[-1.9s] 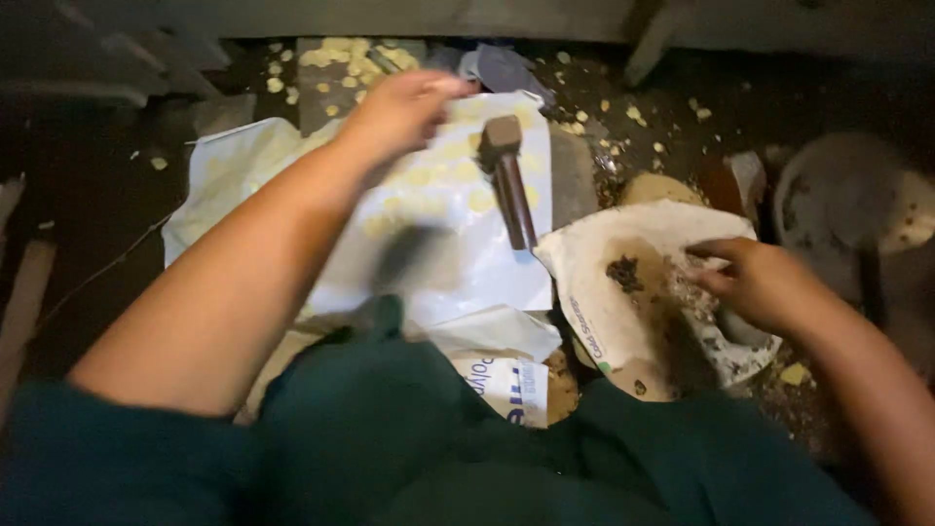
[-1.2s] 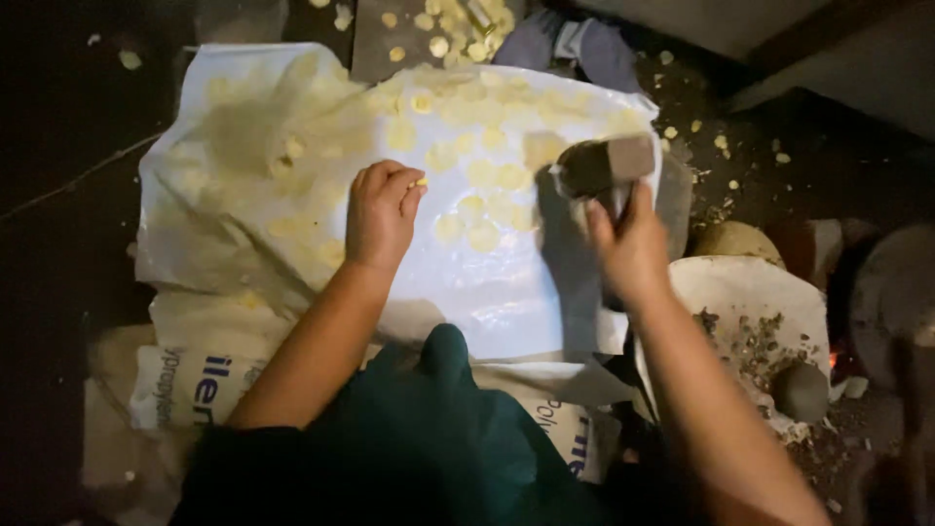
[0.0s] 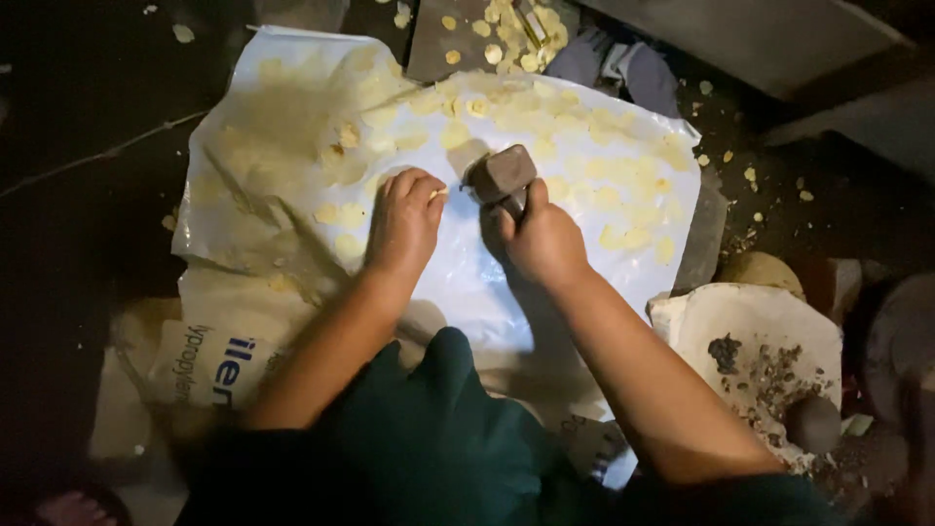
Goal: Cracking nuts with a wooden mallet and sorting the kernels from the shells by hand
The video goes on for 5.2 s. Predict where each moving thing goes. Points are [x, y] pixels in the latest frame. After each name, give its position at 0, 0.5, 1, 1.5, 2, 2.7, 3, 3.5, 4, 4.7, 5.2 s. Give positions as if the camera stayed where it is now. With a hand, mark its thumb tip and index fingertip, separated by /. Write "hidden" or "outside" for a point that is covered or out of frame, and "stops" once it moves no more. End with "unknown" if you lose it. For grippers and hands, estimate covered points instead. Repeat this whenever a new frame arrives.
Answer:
brown square-headed mallet: [505, 184] [522, 178] [503, 151] [511, 117] [478, 163] [492, 125] [452, 184] [463, 194] [581, 312] [806, 282] [631, 260]
handful of yellow kernels: [440, 191] [437, 195] [425, 189] hidden hidden [431, 201] [424, 204] [414, 210] [403, 215] hidden hidden
left hand: [446, 197]/[445, 188] [444, 202]/[442, 193] [432, 204]/[427, 188] [444, 188]/[436, 181] [429, 207]/[431, 190] [443, 208]/[433, 200] [409, 204]/[409, 199] [399, 203]/[404, 192] [398, 184]/[419, 178] [573, 262]/[577, 255] [530, 216]/[534, 209]
right hand: [507, 209]/[535, 191] [505, 221]/[528, 216] [490, 202]/[525, 184] [497, 172]/[528, 158] [486, 204]/[511, 191] [485, 181]/[514, 168] [464, 222]/[492, 210] [468, 229]/[495, 204] [573, 338]/[597, 337] [737, 310]/[744, 321] [617, 288]/[640, 286]

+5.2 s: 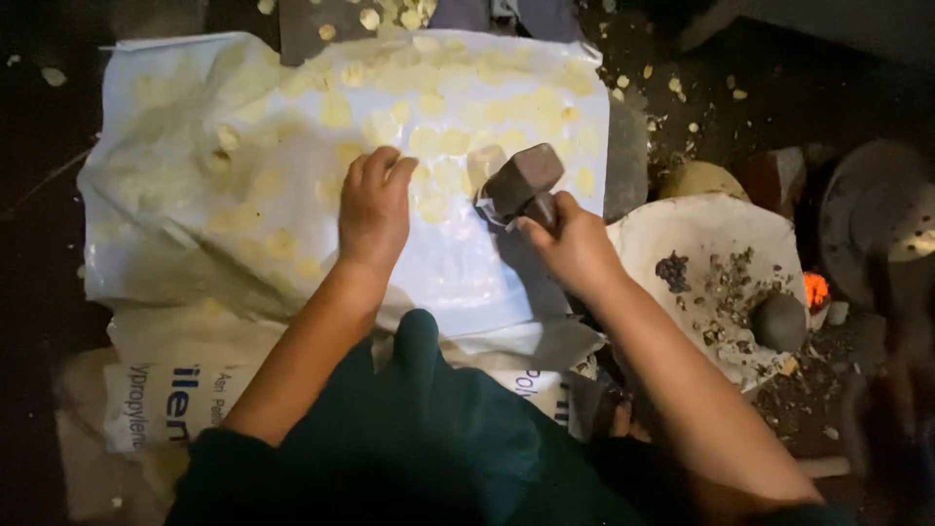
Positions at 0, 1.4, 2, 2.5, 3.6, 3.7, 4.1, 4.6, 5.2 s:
brown square-headed mallet: [526, 190] [515, 178] [646, 108] [518, 163] [529, 239] stops
round grey stone: [779, 321] [779, 321] [779, 321] [779, 321] [779, 321] [779, 321] [779, 321] [807, 359] [786, 336]
small heap of dark roasted nuts: [672, 270] [672, 270] [672, 270] [672, 270] [672, 270] [672, 270] [672, 270] [680, 319] [669, 299]
left hand: [410, 170]/[413, 161] [372, 197]/[366, 187] [475, 186]/[477, 174] [411, 170]/[376, 125] [421, 150]/[375, 57] [435, 165]/[394, 59] [688, 297]/[730, 281] [700, 341]/[706, 324] [685, 323]/[702, 292]
right hand: [520, 222]/[548, 215] [496, 225]/[531, 212] [595, 161]/[610, 185] [513, 198]/[543, 191] [632, 287]/[622, 270] [748, 303]/[727, 281] [741, 337]/[745, 305] [749, 361]/[793, 338] [749, 342]/[769, 319]

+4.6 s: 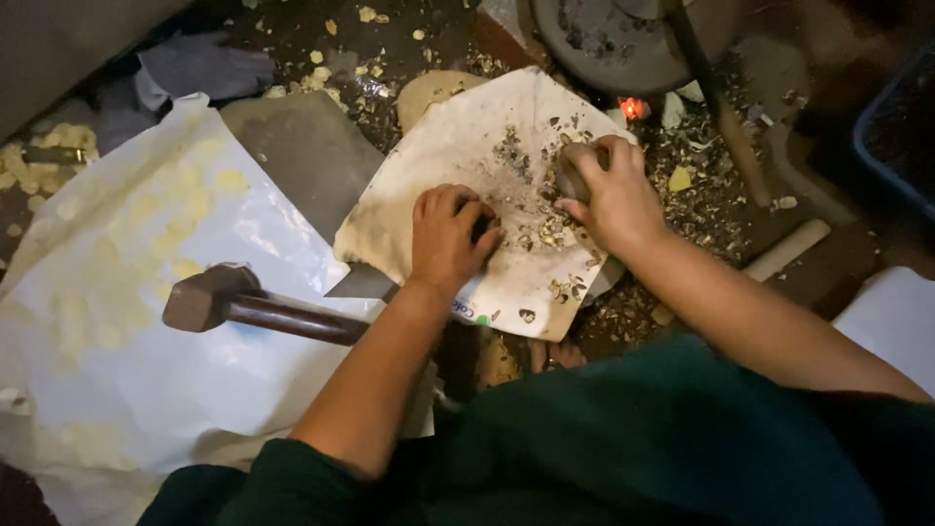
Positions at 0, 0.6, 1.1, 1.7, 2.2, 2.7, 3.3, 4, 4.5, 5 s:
round grey stone: [580, 169] [526, 179] [513, 175] [525, 184] [490, 168] [511, 176] [499, 176] [484, 176] [503, 191] [497, 168]
small heap of dark roasted nuts: [476, 224] [436, 225] [444, 221] [469, 202] [454, 201] [470, 202] [446, 201] [451, 209] [463, 200] [444, 203]
left hand: [500, 230]/[489, 213] [456, 237]/[440, 202] [450, 225]/[455, 213] [478, 207]/[466, 183] [455, 204]/[457, 187] [479, 205]/[464, 189] [454, 201]/[449, 192] [450, 216]/[451, 199] [470, 204]/[464, 193] [447, 210]/[444, 190]
right hand: [564, 204]/[573, 151] [524, 201]/[527, 161] [509, 193]/[517, 163] [515, 199]/[519, 159] [488, 187]/[485, 153] [506, 194]/[509, 154] [493, 198]/[504, 170] [484, 191]/[484, 155] [502, 214]/[497, 178] [491, 191]/[499, 159]

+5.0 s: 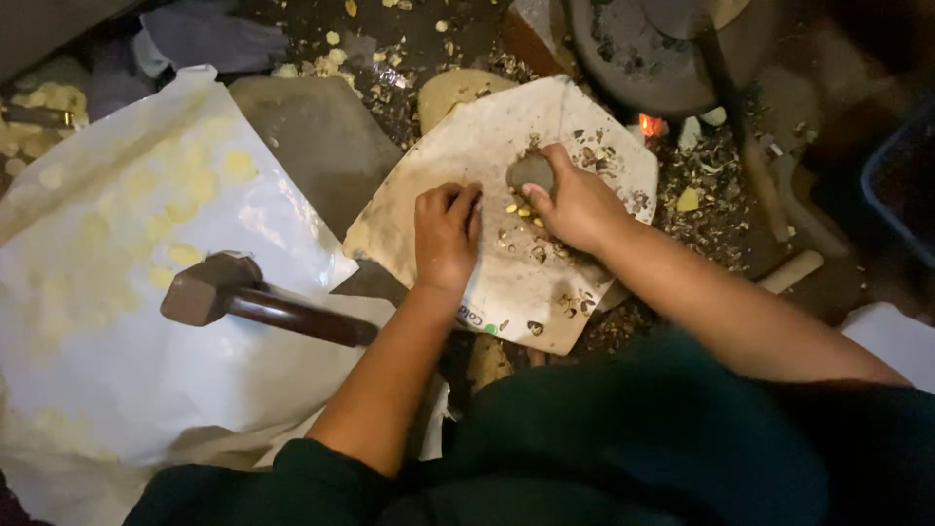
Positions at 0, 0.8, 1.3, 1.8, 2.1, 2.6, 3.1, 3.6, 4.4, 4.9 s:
round grey stone: [530, 174] [546, 174] [529, 173] [520, 172] [511, 173] [511, 179] [516, 177] [498, 177] [524, 180] [506, 164]
small heap of dark roasted nuts: [473, 205] [488, 196] [483, 199] [477, 202] [472, 206] [477, 196] [473, 206] [465, 203] [478, 187] [489, 230]
left hand: [480, 211]/[480, 191] [502, 201]/[498, 191] [489, 205]/[484, 195] [491, 204]/[484, 184] [473, 210]/[480, 189] [493, 199]/[481, 188] [476, 211]/[479, 199] [479, 216]/[471, 194] [478, 206]/[476, 168] [486, 248]/[493, 233]
right hand: [529, 196]/[538, 165] [544, 192]/[554, 155] [529, 191]/[538, 158] [519, 194]/[521, 151] [511, 189]/[515, 152] [516, 201]/[515, 161] [518, 191]/[525, 160] [507, 205]/[504, 166] [533, 204]/[531, 168] [512, 181]/[513, 149]

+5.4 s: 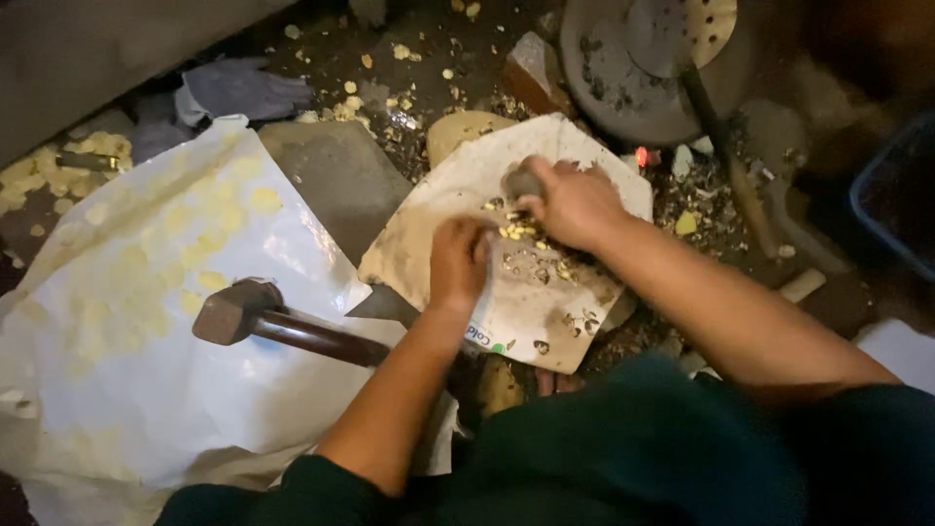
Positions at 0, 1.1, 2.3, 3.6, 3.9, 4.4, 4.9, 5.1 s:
round grey stone: [523, 186] [515, 189] [535, 159] [574, 213] [563, 205] stops
perforated metal ladle with wooden handle: [709, 117] [709, 117] [709, 117] [709, 117] [709, 117] [709, 117] [709, 117] [730, 91]
small heap of dark roasted nuts: [481, 241] hidden [504, 271] [507, 259] hidden hidden hidden hidden
left hand: [489, 235]/[492, 226] [485, 248]/[493, 234] [516, 276]/[507, 259] [512, 265]/[504, 248] [516, 261]/[510, 242] [515, 255]/[516, 240] stops
right hand: [529, 201]/[529, 170] [518, 208]/[522, 177] [533, 176]/[541, 148] [569, 244]/[569, 212] [651, 199]/[659, 191] [656, 140]/[669, 132] [764, 131]/[725, 150] [739, 164]/[743, 141]

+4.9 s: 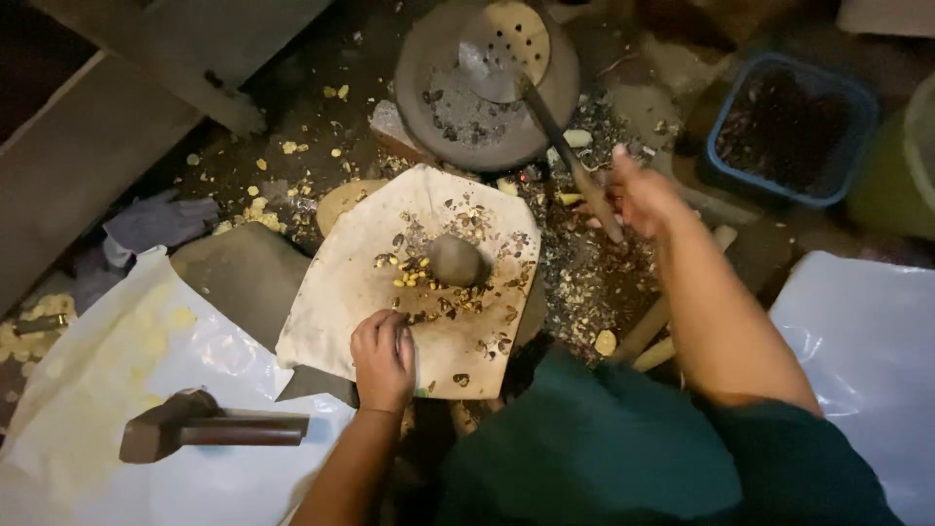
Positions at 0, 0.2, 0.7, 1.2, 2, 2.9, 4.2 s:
perforated metal ladle with wooden handle: [548, 124] [551, 126] [555, 165] [546, 125] [511, 168] [487, 208] [487, 208]
left hand: [409, 331]/[406, 319] [410, 332]/[408, 319] [412, 336]/[412, 322] [406, 337]/[403, 318] [313, 453]/[301, 438] outside [373, 318]/[375, 312]
right hand: [597, 150]/[584, 169] [586, 185]/[587, 161] [614, 185]/[609, 179] [601, 206]/[596, 164] [589, 236]/[577, 204] [431, 335]/[424, 325] [411, 297]/[403, 292]

